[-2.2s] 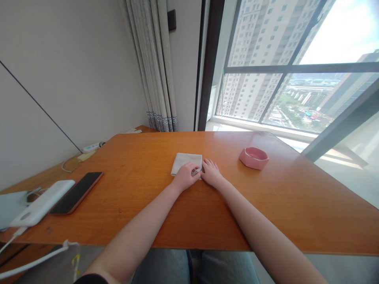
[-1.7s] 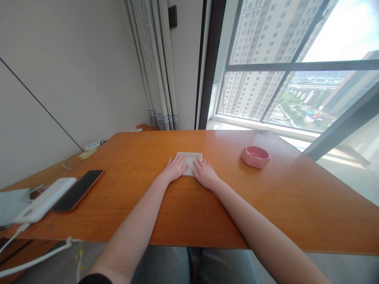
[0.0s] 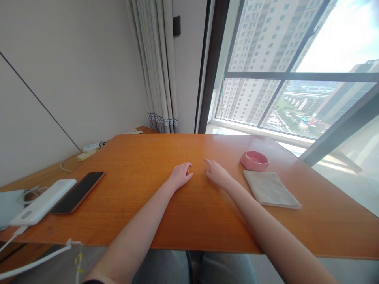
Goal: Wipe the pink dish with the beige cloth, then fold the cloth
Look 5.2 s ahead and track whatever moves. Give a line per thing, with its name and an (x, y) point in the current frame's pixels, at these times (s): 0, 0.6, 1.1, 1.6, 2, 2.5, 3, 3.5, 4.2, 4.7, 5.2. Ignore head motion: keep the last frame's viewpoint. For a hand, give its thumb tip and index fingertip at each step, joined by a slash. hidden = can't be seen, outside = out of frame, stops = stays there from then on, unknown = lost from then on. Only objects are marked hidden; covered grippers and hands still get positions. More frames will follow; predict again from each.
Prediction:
beige cloth: (269, 189) (269, 189) (269, 189) (269, 189) (269, 189) (269, 189) (269, 189) (269, 189) (269, 189) (269, 189) (260, 185)
pink dish: (255, 161) (255, 161) (255, 161) (255, 161) (255, 161) (255, 159) (209, 153) (159, 151) (130, 157) stops
left hand: (192, 174)/(193, 167) (190, 177)/(194, 174) (190, 177)/(194, 174) (190, 177)/(194, 174) (192, 174)/(193, 173) (193, 172)/(194, 170) (194, 172)/(198, 160) (164, 164)/(159, 160) (138, 165)/(134, 160) (138, 164)/(132, 157) (190, 188)/(192, 185)
right hand: (209, 170)/(204, 160) (189, 172)/(183, 169) (189, 172)/(183, 169) (189, 173)/(183, 169) (192, 167)/(190, 160) (243, 158)/(248, 157) (204, 160)/(205, 161) (187, 169)/(187, 159) (187, 172)/(185, 162) (209, 172)/(207, 168) (236, 180)/(235, 179)

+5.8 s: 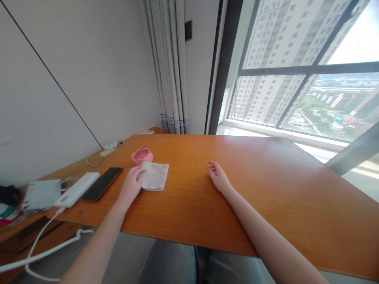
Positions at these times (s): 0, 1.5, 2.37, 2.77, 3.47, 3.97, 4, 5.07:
beige cloth: (153, 176) (136, 180) stops
pink dish: (143, 156) (143, 156) (143, 156) (144, 157) (180, 150) (205, 161) stops
left hand: (139, 178)/(146, 172) (200, 166)/(202, 167) (199, 164)/(202, 166) (142, 152)/(141, 152) (181, 158)/(178, 161) (209, 170)/(205, 171) (209, 170)/(206, 172) (129, 177)/(122, 177)
right hand: (209, 170)/(207, 164) (203, 167)/(199, 165) (205, 169)/(200, 169) (204, 169)/(200, 168) (210, 157)/(212, 150) (211, 161)/(211, 154) stops

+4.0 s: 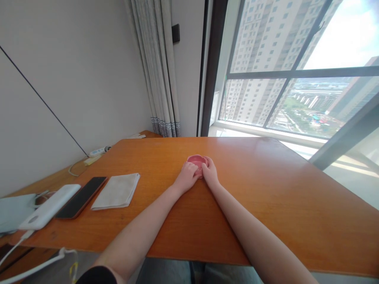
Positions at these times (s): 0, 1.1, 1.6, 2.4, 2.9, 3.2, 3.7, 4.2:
beige cloth: (117, 192) (124, 188) (174, 168) (199, 162) (199, 162) (193, 162) (196, 165) (193, 168)
pink dish: (197, 165) (197, 167) (201, 162) (201, 162) (195, 160) (192, 160) (188, 160) (188, 163)
left hand: (202, 174)/(198, 176) (116, 186)/(108, 187) (163, 158)/(166, 156) (187, 162)/(184, 162) (189, 161)/(185, 158) unknown
right hand: (203, 164)/(203, 157) (203, 166)/(202, 159) (196, 157)/(192, 156) (205, 168)/(198, 162) (191, 170)/(192, 170) (188, 173)/(187, 171) (190, 173)/(188, 172) (191, 175)/(190, 175)

